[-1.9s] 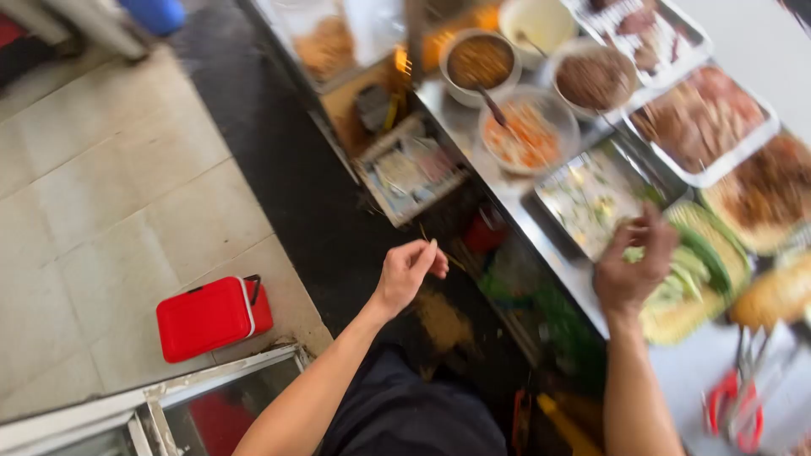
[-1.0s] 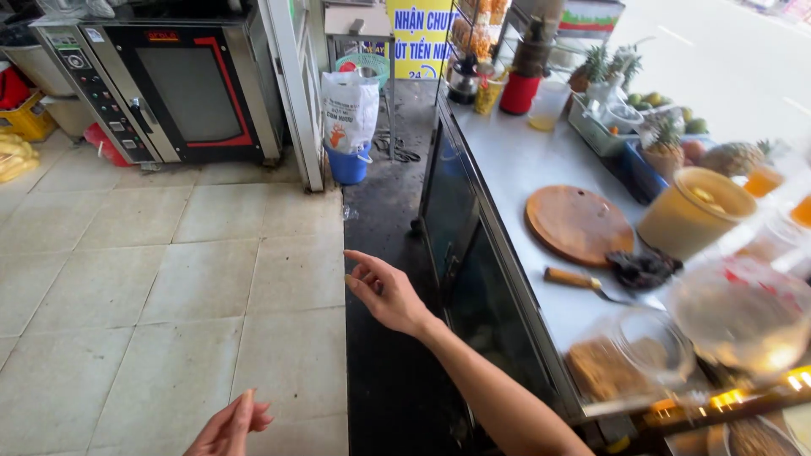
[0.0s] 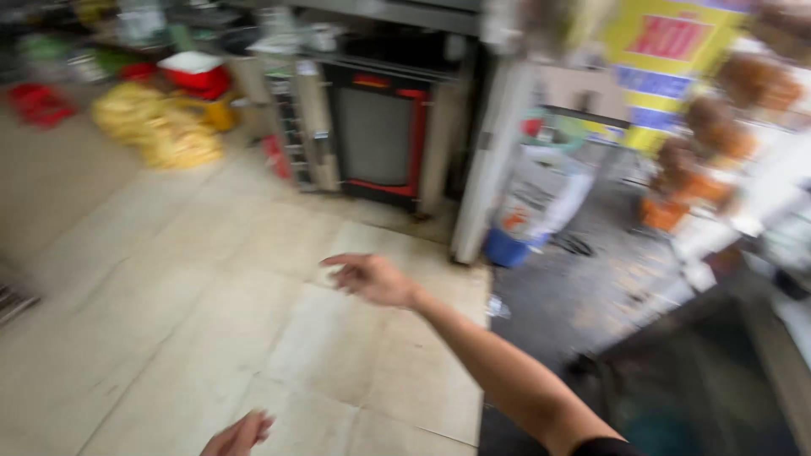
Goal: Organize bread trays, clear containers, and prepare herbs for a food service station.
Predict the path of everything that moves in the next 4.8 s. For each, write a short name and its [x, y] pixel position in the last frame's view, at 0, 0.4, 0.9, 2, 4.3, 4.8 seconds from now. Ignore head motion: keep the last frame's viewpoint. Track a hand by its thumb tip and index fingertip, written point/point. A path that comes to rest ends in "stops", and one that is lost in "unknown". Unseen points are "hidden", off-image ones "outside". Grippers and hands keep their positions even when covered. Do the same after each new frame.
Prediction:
right hand: [342, 282]/[323, 265] [196, 185]/[187, 180] outside outside unknown

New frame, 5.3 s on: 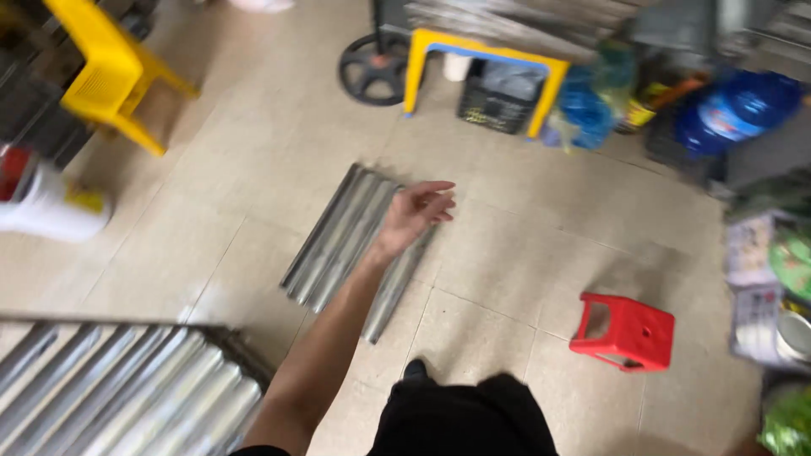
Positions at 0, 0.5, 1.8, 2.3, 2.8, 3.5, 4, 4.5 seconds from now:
stacked perforated metal baguette trays: [355, 247] [355, 247] [366, 249] [358, 245] [360, 240] [354, 242] [320, 259] [275, 289]
left hand: [449, 200]/[454, 188] [334, 253]/[336, 251] [382, 335]/[391, 326] [379, 322]/[393, 321] [379, 319]/[390, 320] [378, 310]/[384, 304] [346, 339]/[354, 333] [300, 377]/[306, 369]
right hand: [719, 143]/[727, 39] [418, 113]/[401, 90] [391, 186]/[398, 189] [387, 179]/[400, 183] stops

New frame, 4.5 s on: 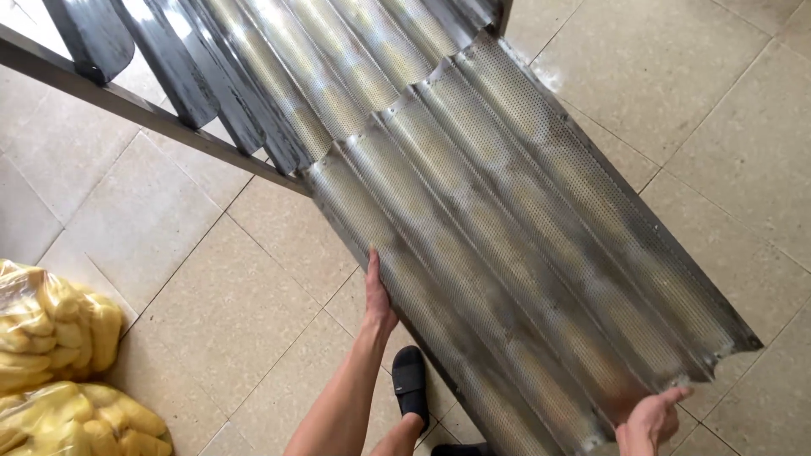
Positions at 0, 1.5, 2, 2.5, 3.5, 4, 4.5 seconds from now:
stacked perforated metal baguette trays: [526, 260] [300, 7] [300, 7] hidden hidden hidden hidden
right hand: [690, 394]/[646, 404] [480, 137]/[477, 136] outside unknown

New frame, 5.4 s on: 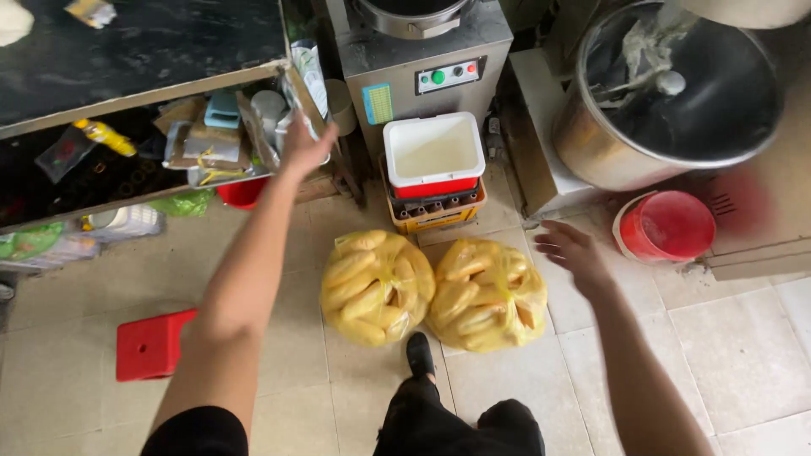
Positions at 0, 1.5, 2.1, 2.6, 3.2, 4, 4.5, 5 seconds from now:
red lidless cooler box with white interior: [433, 156] [480, 173] [742, 348] outside outside outside outside outside
left hand: [335, 127]/[297, 103] [299, 57]/[272, 11] [575, 275]/[546, 287] outside outside outside outside outside
right hand: [552, 228]/[542, 222] [515, 202]/[523, 208] [730, 436]/[710, 437] outside outside outside outside outside

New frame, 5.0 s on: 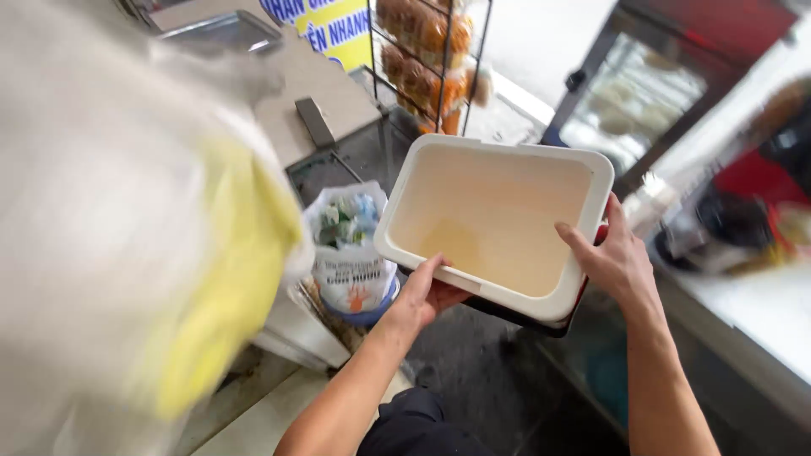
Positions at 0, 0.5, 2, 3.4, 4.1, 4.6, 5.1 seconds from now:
red lidless cooler box with white interior: [497, 228] outside outside outside outside outside outside
left hand: [444, 252]/[457, 255] [425, 53]/[437, 62] outside outside outside outside outside
right hand: [562, 230]/[609, 191] outside outside outside outside unknown

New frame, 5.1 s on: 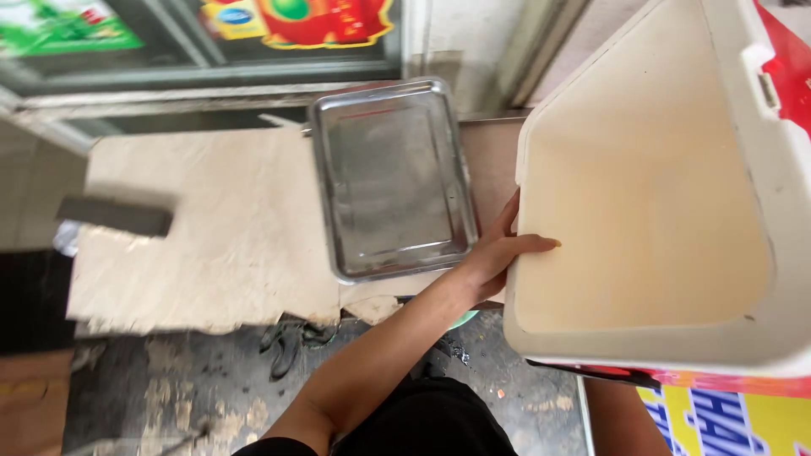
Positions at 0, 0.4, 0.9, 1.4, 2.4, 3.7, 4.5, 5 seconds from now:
red lidless cooler box with white interior: [672, 209] [575, 160] [480, 153] [436, 135] [378, 189] [407, 167] [417, 175] hidden
left hand: [551, 245]/[533, 180] [472, 237]/[455, 192] [354, 211]/[334, 175] [349, 217]/[353, 197] [213, 305]/[250, 282] [295, 171]/[335, 159] [284, 178]/[312, 162] [44, 280]/[37, 256]
right hand: outside/[799, 291] [695, 226]/[678, 215] [584, 121]/[552, 105] [474, 89]/[477, 61] [278, 117]/[270, 41] [468, 93]/[496, 76] [488, 116]/[503, 74] [207, 149]/[191, 125]

